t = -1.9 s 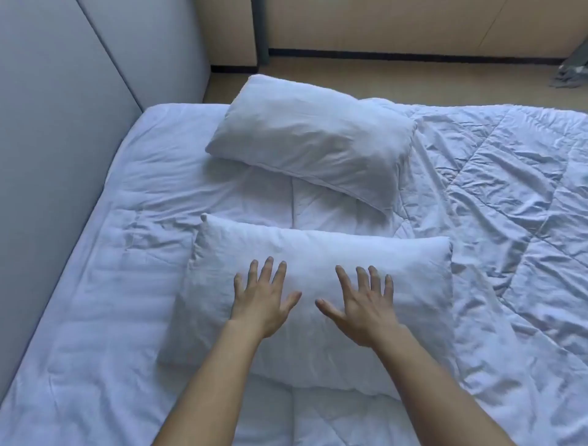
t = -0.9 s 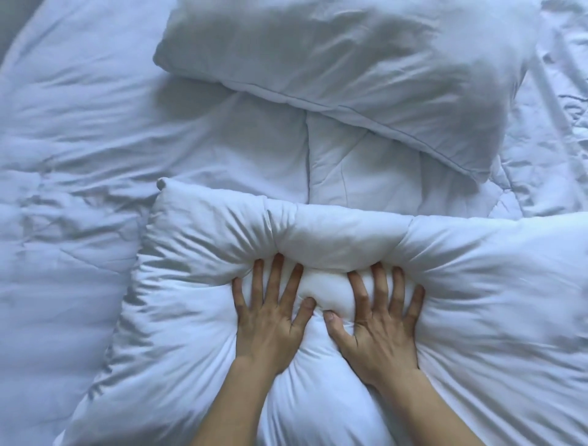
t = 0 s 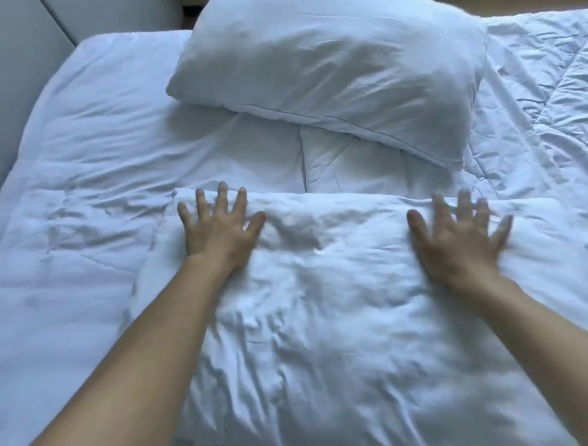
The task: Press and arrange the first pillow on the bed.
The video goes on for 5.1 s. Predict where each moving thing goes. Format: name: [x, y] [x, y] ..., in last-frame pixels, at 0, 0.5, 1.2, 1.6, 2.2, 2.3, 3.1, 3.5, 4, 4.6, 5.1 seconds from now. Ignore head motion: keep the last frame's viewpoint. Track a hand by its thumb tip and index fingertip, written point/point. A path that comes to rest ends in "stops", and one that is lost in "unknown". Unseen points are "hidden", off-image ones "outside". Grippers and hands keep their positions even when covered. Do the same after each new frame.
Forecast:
white pillow: [358, 322] [353, 327] [370, 339] [364, 336] [364, 300] [365, 294] outside hidden hidden hidden hidden
left hand: [260, 214]/[244, 190] [234, 233]/[226, 212] [253, 406]/[228, 355] [261, 342]/[243, 298] [256, 220]/[253, 199] [256, 204]/[255, 196] outside unknown
right hand: [414, 212]/[435, 194] [498, 240]/[520, 229] [469, 424]/[506, 376] [413, 324]/[442, 280] [426, 209]/[428, 206] [426, 199]/[436, 216] outside unknown

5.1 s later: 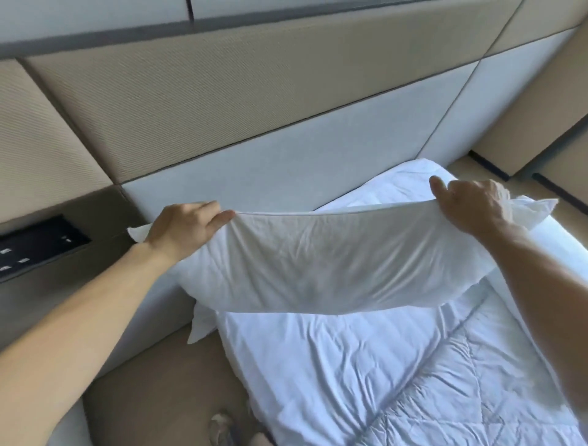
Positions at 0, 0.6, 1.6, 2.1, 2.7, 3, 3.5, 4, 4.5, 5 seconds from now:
white pillow: [335, 259] [273, 219] [280, 228] [269, 239] [274, 207] [278, 193] [278, 200] [260, 217] [262, 226] [253, 231]
left hand: [231, 210]/[201, 220] [199, 210]/[180, 225] [202, 204]/[199, 209] [301, 214]/[317, 193] [330, 207]/[341, 194] [341, 219]/[359, 214] [341, 202]/[355, 186] [300, 239]/[313, 224] [206, 246]/[222, 223] [167, 237]/[158, 243]
right hand: [435, 177]/[459, 209] [320, 140]/[339, 153] [312, 145]/[322, 156] [323, 179]/[339, 163] [340, 208]/[351, 200] [332, 218]/[332, 218] [358, 227]/[353, 228] [292, 242]/[304, 244] [203, 275]/[220, 274] [247, 228]/[242, 213]

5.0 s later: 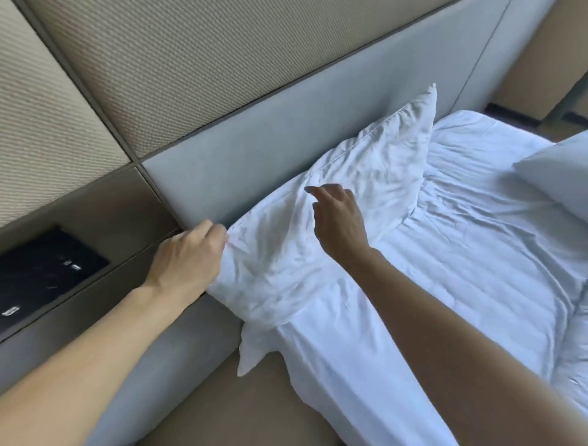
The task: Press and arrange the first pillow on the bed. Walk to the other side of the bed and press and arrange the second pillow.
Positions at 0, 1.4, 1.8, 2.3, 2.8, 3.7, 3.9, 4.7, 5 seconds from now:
white pillow: [317, 216] [330, 214] [330, 214] [330, 214] hidden hidden hidden hidden hidden
left hand: [218, 239]/[208, 248] [325, 429]/[271, 290] outside unknown
right hand: [322, 207]/[310, 189] [399, 350]/[454, 248] outside unknown

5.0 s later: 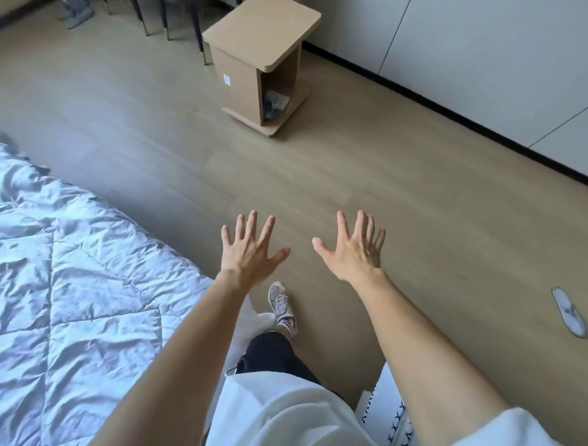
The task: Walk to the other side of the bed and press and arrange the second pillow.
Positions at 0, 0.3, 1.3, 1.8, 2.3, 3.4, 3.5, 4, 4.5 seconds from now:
left hand: [288, 248]/[269, 215] [262, 194]/[241, 170] [145, 54]/[125, 61] [54, 7]/[37, 17] outside outside outside outside outside
right hand: [318, 239]/[343, 213] [281, 180]/[302, 157] [151, 41]/[159, 37] outside outside outside outside outside outside

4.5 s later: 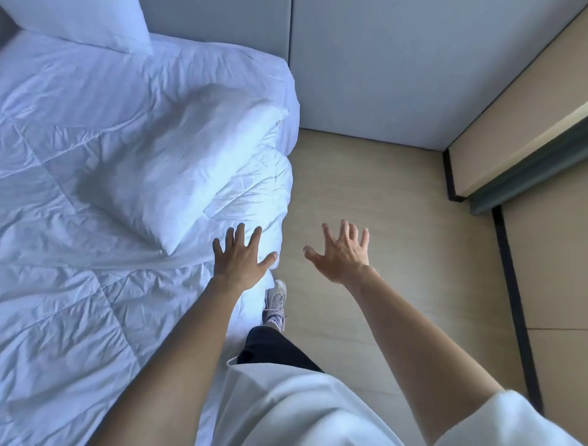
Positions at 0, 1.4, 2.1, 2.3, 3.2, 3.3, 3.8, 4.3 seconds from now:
white pillow: [188, 164] [188, 164] [192, 164] [192, 164] [202, 160] [200, 157] [194, 161] [194, 154]
left hand: [273, 253]/[256, 228] [183, 131]/[166, 131] [182, 163]/[169, 157] [181, 162]/[168, 156] [113, 174]/[99, 186] [115, 163]/[99, 171] [95, 163]/[98, 172] [168, 160]/[152, 158]
right hand: [306, 246]/[326, 226] [187, 130]/[177, 115] [188, 162]/[177, 147] [187, 161]/[177, 146] [199, 105]/[204, 101] [191, 103]/[195, 98] [173, 108]/[180, 113] [173, 145]/[163, 136]

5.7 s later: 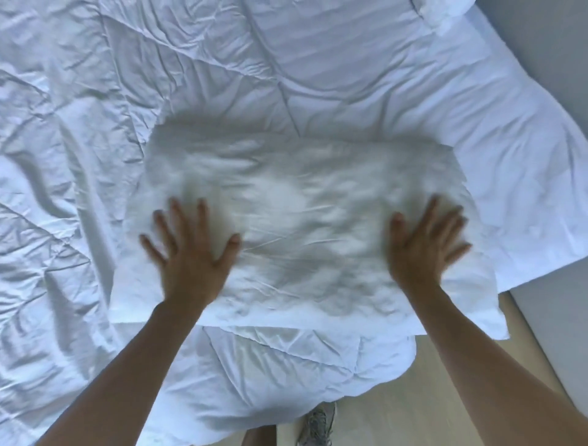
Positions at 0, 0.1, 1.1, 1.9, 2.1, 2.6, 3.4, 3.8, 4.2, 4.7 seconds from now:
white pillow: [308, 235] [304, 229] [300, 218] [305, 212] [303, 235] [355, 404] outside [334, 402] [289, 308] [270, 257]
left hand: [236, 236]/[200, 203] [293, 220]/[277, 180] [251, 134]/[247, 144] [228, 126]/[214, 127] [198, 134]/[181, 136] [83, 227]/[59, 240] outside [36, 347]/[34, 303] outside outside/[15, 136]
right hand: [399, 215]/[436, 198] [334, 190]/[354, 158] [341, 143]/[347, 145] [391, 132]/[414, 142] [421, 142]/[451, 157] [586, 288]/outside outside [569, 238]/outside [569, 217]/[571, 232] outside

